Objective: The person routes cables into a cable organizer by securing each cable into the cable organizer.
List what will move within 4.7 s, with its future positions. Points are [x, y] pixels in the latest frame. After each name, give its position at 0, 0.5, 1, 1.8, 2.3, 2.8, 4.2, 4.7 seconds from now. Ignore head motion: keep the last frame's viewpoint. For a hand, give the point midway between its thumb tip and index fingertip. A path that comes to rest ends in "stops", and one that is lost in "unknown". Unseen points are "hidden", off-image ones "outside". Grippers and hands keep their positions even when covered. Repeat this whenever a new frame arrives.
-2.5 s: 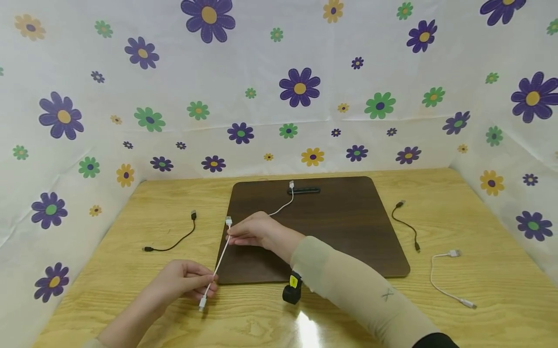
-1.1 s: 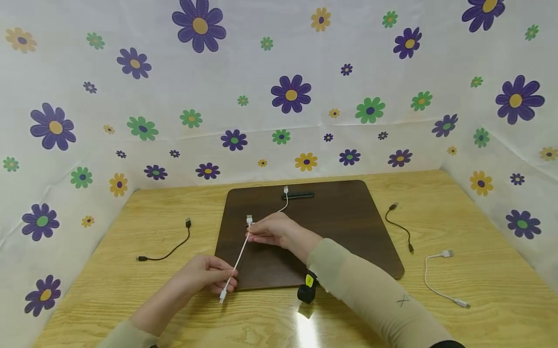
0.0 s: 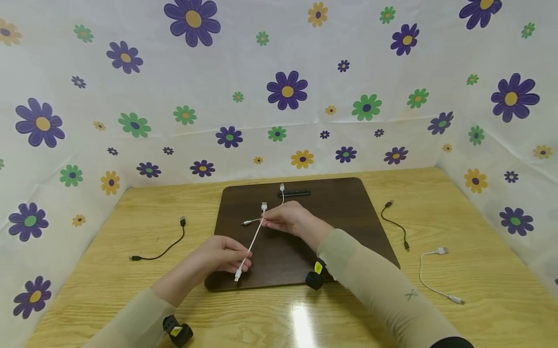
white USB cable: [252, 243] [259, 237] [267, 232] [274, 221] [278, 216] [280, 214] stops
left hand: [246, 251] [251, 246] [258, 241] [263, 230] [268, 224] [269, 223] [271, 220] [273, 220]
right hand: [254, 213] [261, 209] [267, 207] [273, 198] [278, 194] [279, 194] [280, 189] [279, 189]

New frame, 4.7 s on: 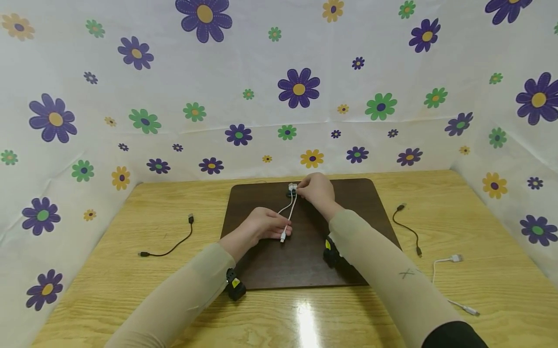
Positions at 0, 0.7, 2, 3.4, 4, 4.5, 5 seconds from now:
left hand: [281, 220] [279, 219] [272, 221] [268, 224] [262, 220] [251, 221] [239, 221]
right hand: [287, 189] [286, 190] [288, 191] [289, 191] [288, 189] [280, 189] [272, 191]

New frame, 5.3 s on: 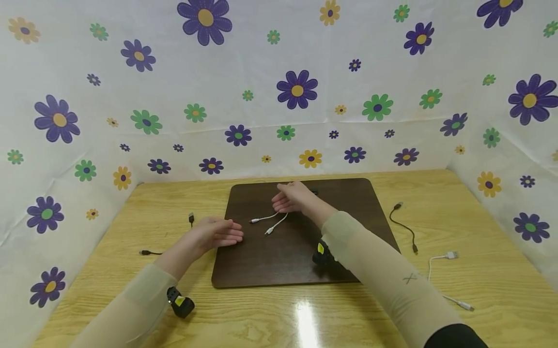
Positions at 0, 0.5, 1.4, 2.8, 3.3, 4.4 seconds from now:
left hand: [233, 221] [223, 222] [201, 229] [177, 239] [166, 242] [152, 242]
right hand: [267, 192] [258, 197] [243, 206] [222, 219] [214, 223] [197, 226]

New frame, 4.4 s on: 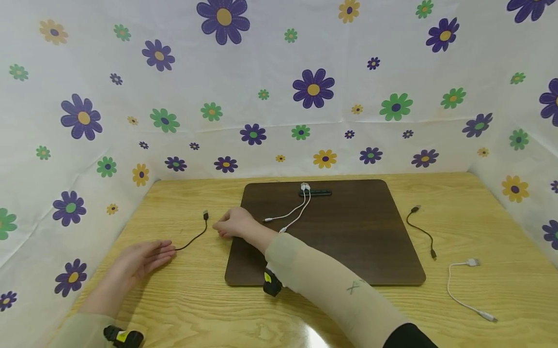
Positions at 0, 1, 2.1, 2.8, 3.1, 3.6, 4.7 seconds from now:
black USB cable: [189, 244] [189, 243] [199, 250] [201, 247] [201, 244] [203, 240] [213, 245]
left hand: [168, 237] [177, 239] [188, 253] [185, 255] [186, 251] [191, 249] [205, 252]

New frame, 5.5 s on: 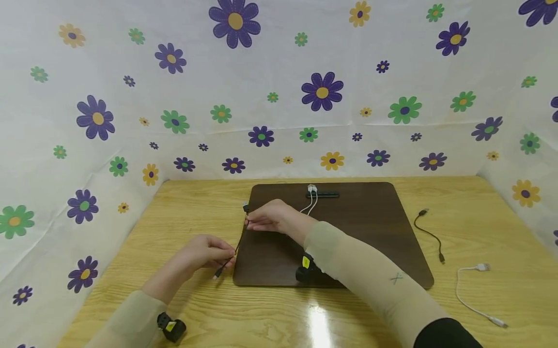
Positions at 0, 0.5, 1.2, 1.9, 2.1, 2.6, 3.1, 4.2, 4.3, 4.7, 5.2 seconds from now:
black USB cable: [239, 243] [249, 241] [260, 239] [271, 240] [274, 241] [281, 238] [287, 236] [298, 227] [299, 226] [305, 222] [310, 217]
left hand: [231, 249] [242, 247] [251, 245] [263, 245] [265, 246] [271, 243] [275, 240] [285, 232] [286, 231] [290, 229] [296, 223]
right hand: [239, 216] [250, 215] [260, 214] [271, 213] [275, 214] [282, 213] [287, 210] [298, 204] [299, 204] [302, 202] [307, 197]

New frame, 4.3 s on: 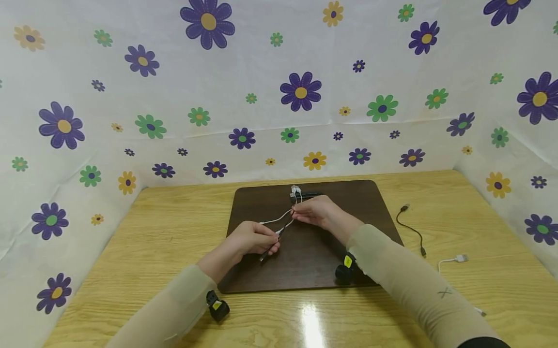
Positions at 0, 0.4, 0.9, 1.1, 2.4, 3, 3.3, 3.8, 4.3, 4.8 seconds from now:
black USB cable: [284, 229] [290, 225] [295, 219] [298, 215] [300, 213] stops
left hand: [271, 235] [275, 233] [281, 226] [283, 223] [285, 220] stops
right hand: [283, 206] [286, 204] [291, 199] [294, 196] [296, 195] [300, 192] [296, 190] stops

